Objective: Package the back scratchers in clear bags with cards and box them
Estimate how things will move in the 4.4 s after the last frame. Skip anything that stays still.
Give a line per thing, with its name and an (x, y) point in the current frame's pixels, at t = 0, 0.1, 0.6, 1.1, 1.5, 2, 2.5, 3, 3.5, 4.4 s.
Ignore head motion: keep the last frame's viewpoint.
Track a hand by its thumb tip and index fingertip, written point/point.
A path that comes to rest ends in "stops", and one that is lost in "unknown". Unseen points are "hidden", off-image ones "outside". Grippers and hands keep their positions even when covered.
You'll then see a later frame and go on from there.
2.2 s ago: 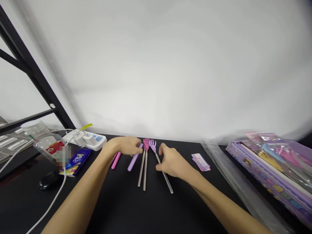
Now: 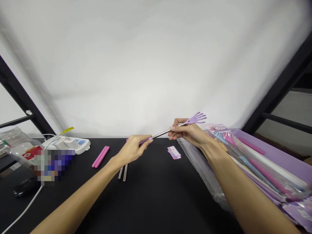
purple claw back scratcher with telescopic metal rod: (173, 129) (175, 131) (181, 136) (171, 140) (169, 142) (167, 143) (163, 146) (165, 142) (163, 142) (166, 143)
purple handle grip: (143, 142) (145, 143) (151, 149) (142, 143) (144, 142) (146, 148) (146, 149) (149, 144) (148, 145) (146, 145)
left hand: (153, 140)/(151, 147) (155, 142)/(152, 150) (164, 146)/(163, 154) (152, 145)/(151, 144) (152, 145)/(152, 143) (157, 147)/(154, 154) (156, 151)/(155, 153) (154, 146)/(153, 145) (157, 145)/(153, 152) (152, 146)/(152, 144)
right hand: (170, 129)/(176, 131) (172, 130)/(177, 132) (176, 140)/(177, 140) (181, 142)/(181, 141) (174, 146)/(179, 150) (171, 144)/(177, 150) (167, 147)/(173, 153) (168, 145)/(170, 149) (166, 143)/(173, 150) (170, 146)/(173, 149)

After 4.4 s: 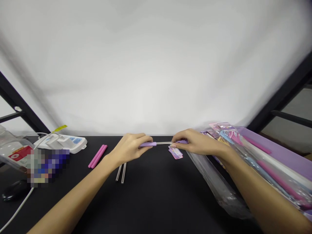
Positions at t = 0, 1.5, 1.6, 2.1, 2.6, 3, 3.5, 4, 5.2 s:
purple claw back scratcher with telescopic metal rod: (167, 143) (176, 136) (175, 136) (175, 137) (175, 130) (171, 132) (156, 140) (163, 143) (150, 130)
purple handle grip: (145, 144) (171, 153) (171, 153) (171, 153) (162, 144) (158, 146) (144, 144) (150, 146) (93, 128)
left hand: (152, 146)/(152, 143) (154, 148)/(156, 149) (154, 148)/(157, 149) (155, 149)/(158, 147) (163, 150)/(164, 150) (162, 150)/(162, 152) (153, 142)/(154, 146) (158, 145)/(160, 147) (139, 130)/(139, 128)
right hand: (172, 147)/(174, 149) (163, 118)/(180, 133) (163, 119)/(179, 133) (164, 122)/(180, 135) (179, 112)/(181, 123) (177, 111)/(178, 123) (178, 141)/(182, 145) (182, 148)/(175, 137) (174, 131)/(185, 136)

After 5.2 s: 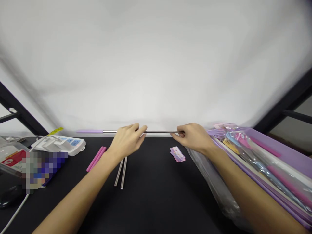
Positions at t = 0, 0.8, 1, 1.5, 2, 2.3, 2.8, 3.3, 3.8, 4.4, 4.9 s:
purple claw back scratcher with telescopic metal rod: (151, 132) (154, 136) (159, 135) (162, 136) (162, 143) (153, 136) (132, 133) (125, 129) (128, 130) (131, 134) (135, 133)
purple handle grip: (90, 131) (103, 136) (123, 136) (132, 136) (145, 142) (102, 135) (55, 127) (43, 122) (45, 125) (41, 130) (46, 133)
left hand: (139, 132)/(139, 129) (141, 137)/(140, 138) (131, 137)/(130, 138) (140, 137)/(140, 137) (145, 140)/(149, 138) (136, 136)/(138, 133) (134, 129)/(134, 128) (133, 128)/(132, 132) (136, 130)/(135, 133) (143, 134)/(142, 138) (151, 145)/(163, 136)
right hand: (176, 133)/(188, 139) (178, 137)/(183, 139) (180, 136)/(185, 138) (179, 136)/(186, 141) (166, 143)/(173, 146) (173, 136)/(184, 143) (181, 135)/(188, 142) (180, 136)/(183, 138) (184, 134)/(194, 140) (184, 133)/(195, 142) (191, 130)/(198, 138)

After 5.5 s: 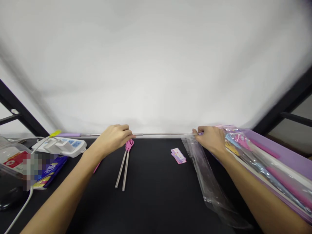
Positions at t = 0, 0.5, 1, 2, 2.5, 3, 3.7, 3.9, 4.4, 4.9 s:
purple claw back scratcher with telescopic metal rod: (144, 135) (149, 137) (157, 139) (171, 139) (167, 142) (162, 142) (168, 145) (168, 145) (162, 159) (162, 153)
purple handle grip: (66, 135) (85, 137) (106, 137) (152, 140) (152, 139) (146, 143) (151, 148) (149, 148) (145, 157) (145, 155)
long clear plastic bag: hidden hidden hidden hidden hidden (207, 178) (213, 170) (200, 145) (188, 128) (191, 126)
left hand: (135, 135)/(128, 136) (139, 137)/(136, 135) (143, 138)/(141, 136) (151, 144)/(150, 141) (149, 137)/(154, 136) (151, 144)/(148, 145) (157, 149)/(157, 149) (156, 150)/(156, 149) (153, 161)/(150, 167) (154, 159)/(153, 159)
right hand: (196, 130)/(200, 137) (186, 132)/(192, 140) (183, 135)/(187, 141) (180, 137)/(184, 142) (172, 146)/(175, 151) (198, 158)/(203, 159) (205, 152)/(206, 152) (195, 137)/(198, 138) (187, 127)/(188, 120) (188, 124)/(191, 119)

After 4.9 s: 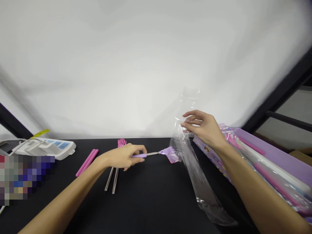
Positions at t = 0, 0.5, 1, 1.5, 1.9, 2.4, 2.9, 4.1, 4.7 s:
purple claw back scratcher with telescopic metal rod: (155, 153) (157, 153) (157, 153) (157, 151) (154, 146) (152, 146) (153, 142) (162, 135) (172, 128)
purple handle grip: (137, 156) (140, 157) (141, 157) (141, 156) (139, 153) (128, 159) (138, 150) (149, 143) (156, 138)
long clear plastic bag: (183, 125) (180, 122) (183, 121) (183, 120) (183, 121) (186, 120) (183, 123) (172, 129) (175, 126)
left hand: (145, 160)/(145, 160) (152, 158)/(150, 161) (153, 159)/(151, 161) (152, 159)/(150, 158) (148, 154)/(146, 154) (146, 148)/(146, 156) (148, 151)/(149, 151) (151, 147)/(148, 149) (151, 146)/(151, 141)
right hand: (180, 124)/(183, 118) (177, 124)/(179, 118) (181, 120)/(183, 115) (179, 121)/(185, 115) (184, 117)/(194, 114) (185, 116)/(197, 114) (181, 120)/(192, 116) (167, 131)/(169, 126) (166, 132)/(169, 131)

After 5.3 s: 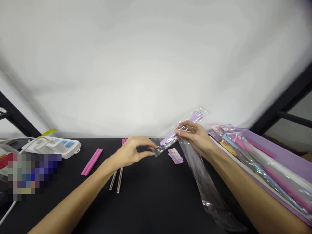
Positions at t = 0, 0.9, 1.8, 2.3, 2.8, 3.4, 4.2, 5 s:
purple claw back scratcher with telescopic metal rod: (182, 129) (174, 130) (161, 177) (162, 187) (162, 189) (162, 193) (162, 192) (162, 189)
purple handle grip: (168, 139) (165, 152) (170, 208) (168, 215) (168, 216) (164, 219) stops
long clear plastic bag: (180, 131) (173, 131) (162, 183) (162, 188) stops
small pink and purple card: (175, 155) (175, 155) (175, 155) (175, 154) (176, 153) (167, 142) (165, 144) (165, 142)
left hand: (156, 154)/(159, 145) (163, 154)/(157, 149) (156, 151)/(153, 131) (160, 162)/(157, 139) (159, 164)/(159, 140) (163, 165)/(162, 134) (164, 163)/(160, 131) (163, 161)/(158, 130)
right hand: (176, 131)/(179, 129) (165, 145)/(167, 140) (174, 155)/(174, 154) (175, 155)/(175, 148) (174, 156)/(175, 153) (167, 142)/(167, 142) (164, 145)/(166, 142) (166, 141)/(165, 141)

